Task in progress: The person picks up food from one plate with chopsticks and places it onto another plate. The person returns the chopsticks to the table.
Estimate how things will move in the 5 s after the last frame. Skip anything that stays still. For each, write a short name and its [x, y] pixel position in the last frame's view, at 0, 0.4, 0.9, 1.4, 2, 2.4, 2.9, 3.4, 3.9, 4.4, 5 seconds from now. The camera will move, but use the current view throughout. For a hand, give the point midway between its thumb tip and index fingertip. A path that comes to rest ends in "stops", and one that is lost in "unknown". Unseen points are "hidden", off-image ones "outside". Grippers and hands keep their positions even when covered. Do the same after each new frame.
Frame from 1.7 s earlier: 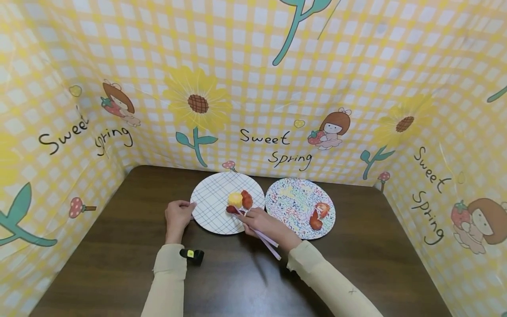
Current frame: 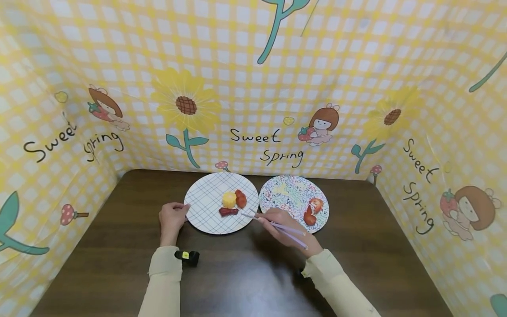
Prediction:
pair of lilac chopsticks: [279, 227] [308, 225] [332, 234] [352, 236] [353, 231] [347, 229] [347, 228] [337, 220] [331, 216] [325, 218] [322, 223]
orange-brown chicken wing: [309, 217] [309, 217] [309, 217] [309, 217] [309, 217] [310, 212] [308, 205] [303, 199] stops
right hand: [250, 219] [280, 219] [303, 225] [321, 222] [322, 224] [315, 219] [314, 215] [309, 211] [304, 208] [301, 208] [299, 207]

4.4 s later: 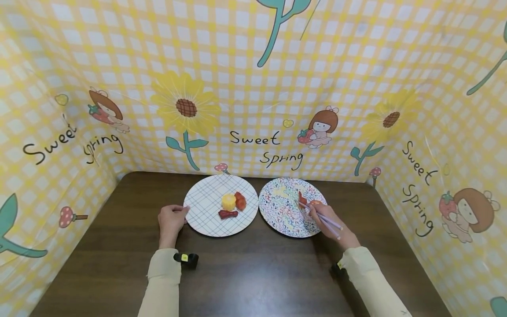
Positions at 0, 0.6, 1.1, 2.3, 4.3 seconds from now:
pair of lilac chopsticks: [325, 220] [322, 225] [321, 226] [311, 224] [246, 227]
orange-brown chicken wing: [303, 201] [302, 199] [301, 197] [283, 191] [219, 205]
right hand: [300, 210] [298, 209] [296, 208] [283, 203] [218, 211]

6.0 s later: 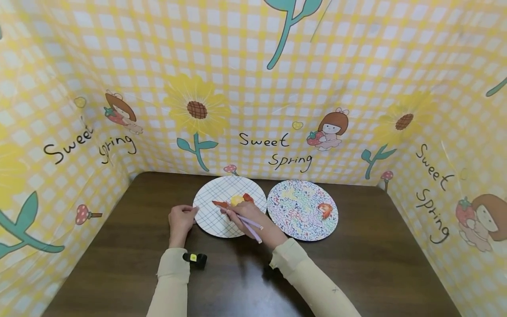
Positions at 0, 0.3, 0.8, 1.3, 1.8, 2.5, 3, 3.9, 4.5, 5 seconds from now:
pair of lilac chopsticks: hidden [264, 214] [312, 213] [343, 215] [354, 218] [355, 219] [348, 220] [338, 219] [336, 222] [331, 223]
red and white shrimp: [326, 210] [326, 210] [326, 210] [326, 210] [327, 211] [323, 208] [321, 207] [318, 208] [317, 206] [311, 204]

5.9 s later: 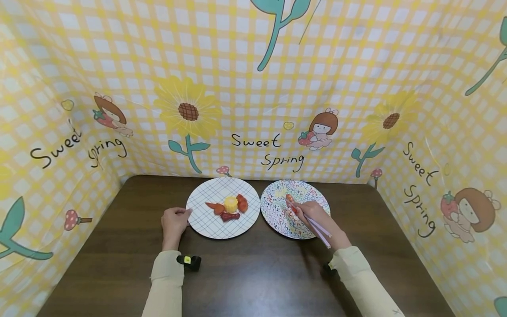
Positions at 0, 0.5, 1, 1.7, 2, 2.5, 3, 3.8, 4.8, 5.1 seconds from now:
pair of lilac chopsticks: [313, 224] [304, 218] [290, 209] [272, 198] [263, 195] [255, 193] [251, 188] [263, 186] [258, 188] [266, 190]
red and white shrimp: [291, 203] [281, 201] [265, 196] [248, 191] [239, 190] [229, 192] [229, 193] [228, 195] stops
right hand: [286, 207] [277, 206] [264, 202] [247, 194] [240, 194] [231, 193] [228, 191] [240, 187] [235, 190] [240, 188]

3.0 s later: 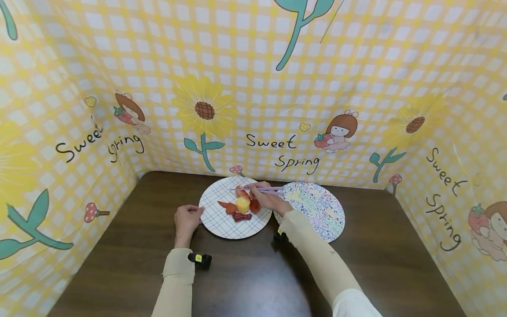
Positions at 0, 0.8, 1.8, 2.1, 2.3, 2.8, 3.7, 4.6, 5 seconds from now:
pair of lilac chopsticks: [264, 189] [276, 188] [271, 190] [279, 191] [295, 195] [348, 205] [364, 211] [358, 213] [358, 214]
right hand: [241, 190] [253, 187] [247, 190] [253, 188] [263, 188] [313, 185] [357, 221] [349, 223] [350, 223]

